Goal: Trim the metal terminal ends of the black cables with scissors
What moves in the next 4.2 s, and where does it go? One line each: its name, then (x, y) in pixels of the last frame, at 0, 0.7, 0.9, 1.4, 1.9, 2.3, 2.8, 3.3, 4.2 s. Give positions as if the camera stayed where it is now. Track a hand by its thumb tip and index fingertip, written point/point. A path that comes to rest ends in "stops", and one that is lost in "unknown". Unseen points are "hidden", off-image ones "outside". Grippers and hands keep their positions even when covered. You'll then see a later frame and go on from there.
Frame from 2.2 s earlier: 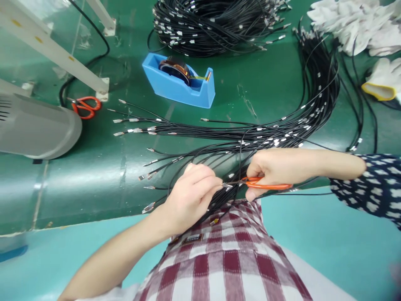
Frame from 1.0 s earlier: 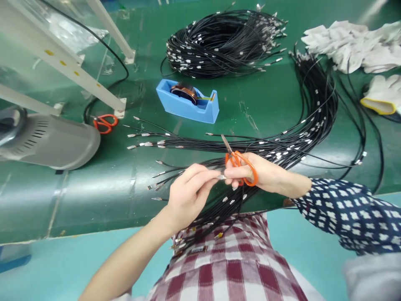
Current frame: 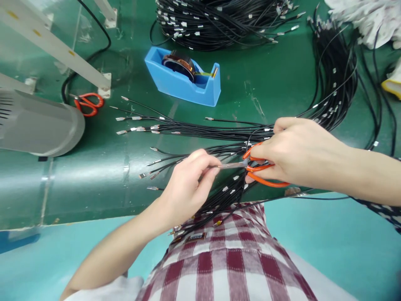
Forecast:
orange-handled scissors: (252, 166) (251, 172) (253, 171) (252, 176) (252, 171) (249, 177) (226, 144) (214, 139) (217, 149)
black cable with metal terminal: (221, 166) (223, 175) (223, 174) (223, 175) (222, 174) (220, 177) (156, 196) hidden hidden
black cable with metal terminal: hidden hidden hidden hidden hidden hidden hidden (159, 129) (171, 149)
left hand: (214, 168)/(222, 171) (215, 174)/(222, 177) (216, 174)/(222, 177) (214, 175)/(221, 178) (214, 174)/(221, 177) (212, 176)/(220, 180) (141, 168)/(157, 178) (155, 132)/(159, 130) (150, 138)/(154, 140)
right hand: (248, 167)/(268, 164) (245, 186)/(264, 177) (247, 179)/(267, 170) (243, 188)/(263, 186) (246, 178)/(268, 172) (241, 194)/(267, 189) (216, 141)/(214, 150) (201, 141)/(206, 147) (199, 156)/(211, 155)

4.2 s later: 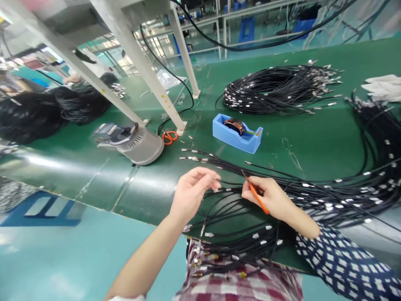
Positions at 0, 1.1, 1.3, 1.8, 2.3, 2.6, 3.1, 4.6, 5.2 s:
orange-handled scissors: (254, 192) (300, 215) (299, 217) (299, 227) (298, 229) (297, 229) (296, 233) (289, 210) (292, 218)
black cable with metal terminal: (224, 184) (267, 210) (267, 212) (268, 218) (267, 220) (266, 220) (266, 224) (266, 219) (267, 223)
left hand: (214, 173)/(214, 175) (261, 209)/(265, 216) (261, 210)/(264, 218) (261, 213)/(266, 222) (259, 216)/(264, 224) (259, 218)/(263, 226) (258, 220)/(263, 228) (264, 219)/(265, 220) (261, 221)/(263, 225)
right hand: (239, 194)/(247, 196) (294, 221)/(310, 217) (293, 221)/(313, 221) (292, 233)/(316, 238) (289, 244)/(318, 243) (291, 232)/(317, 238) (287, 248)/(315, 252) (270, 225)/(278, 219) (272, 222)/(286, 224)

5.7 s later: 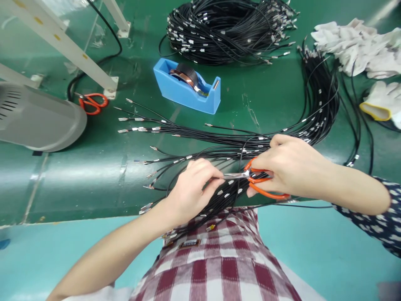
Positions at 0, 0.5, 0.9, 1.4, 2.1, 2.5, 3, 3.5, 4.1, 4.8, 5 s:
orange-handled scissors: (254, 176) (253, 179) (251, 181) (249, 182) (249, 184) (248, 185) (249, 186) (249, 186) (248, 189) stops
black cable with metal terminal: (225, 177) (225, 181) (224, 183) (224, 184) (223, 186) (223, 186) (223, 186) (223, 186) stops
left hand: (221, 177)/(222, 181) (223, 180)/(221, 185) (222, 183)/(221, 186) (220, 182)/(219, 187) (221, 187)/(220, 190) (221, 187)/(220, 190) (220, 187)/(221, 189) (219, 189)/(218, 192) (220, 192)/(220, 194) (219, 190)/(217, 193) (218, 188)/(217, 193)
right hand: (247, 183)/(267, 178) (249, 181)/(268, 179) (247, 189)/(267, 185) (243, 195)/(264, 183) (244, 190)/(265, 186) (245, 189)/(262, 186) (244, 193)/(266, 188) (246, 190)/(268, 185) (243, 195)/(266, 193) (240, 199)/(262, 192) (241, 198)/(262, 188)

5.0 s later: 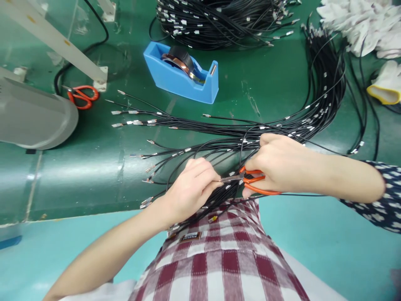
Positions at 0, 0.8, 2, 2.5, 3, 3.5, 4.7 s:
orange-handled scissors: (248, 178) (226, 139) (233, 141) (279, 150) (278, 161) (274, 166) (270, 174)
black cable with metal terminal: (222, 181) (164, 187) hidden hidden hidden hidden hidden
black cable with metal terminal: hidden (154, 152) (210, 128) (246, 147) (249, 160) (247, 164) (244, 172)
left hand: (219, 180)/(218, 184) (148, 151)/(149, 154) (208, 127)/(205, 126) (241, 151)/(251, 150) (245, 160)/(248, 164) (242, 163)/(246, 167) (237, 169)/(241, 174)
right hand: (243, 190)/(265, 178) (212, 141)/(211, 144) (221, 144)/(223, 152) (264, 161)/(280, 158) (269, 170)/(290, 163) (268, 173)/(293, 169) (263, 189)/(286, 181)

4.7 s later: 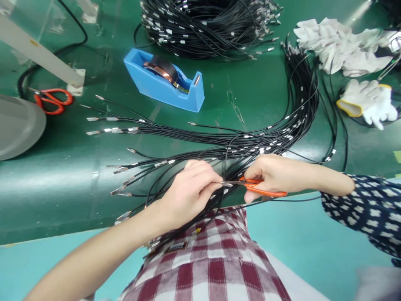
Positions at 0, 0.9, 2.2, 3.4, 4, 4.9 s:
orange-handled scissors: (251, 185) (248, 183) (242, 154) (249, 170) (249, 173) (247, 173)
black cable with metal terminal: (225, 184) (223, 183) (223, 170) (221, 167) (221, 173) (220, 175)
left hand: (218, 180)/(222, 186) (218, 182)/(222, 187) (217, 172)/(221, 172) (215, 168)/(220, 171) (216, 171)/(218, 178) (215, 174)/(219, 180)
right hand: (243, 201)/(265, 191) (241, 196)/(265, 185) (225, 171)/(231, 169) (248, 168)/(266, 171) (243, 175)/(260, 176) (242, 175)/(261, 175)

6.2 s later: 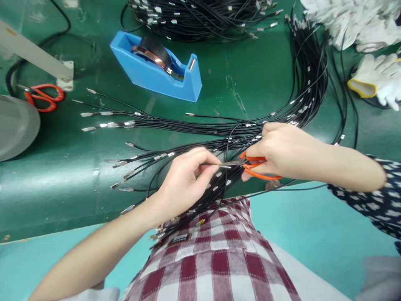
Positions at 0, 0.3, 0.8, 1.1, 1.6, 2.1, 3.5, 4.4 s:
orange-handled scissors: (249, 164) (249, 155) (253, 160) (251, 166) (250, 170) (248, 171) (245, 176) (234, 124)
black cable with metal terminal: (222, 166) (221, 164) (222, 167) (221, 169) (221, 172) (221, 175) (218, 178) hidden
left hand: (214, 165)/(220, 169) (214, 167)/(222, 166) (215, 167)/(218, 169) (215, 169)/(218, 170) (216, 173)/(219, 173) (216, 175)/(221, 176) (212, 179)/(221, 180) (161, 154)/(162, 148)
right hand: (243, 165)/(266, 165) (237, 168)/(265, 160) (241, 173)/(262, 161) (243, 175)/(263, 167) (243, 174)/(262, 172) (244, 176)/(265, 169) (238, 184)/(267, 177) (250, 107)/(213, 131)

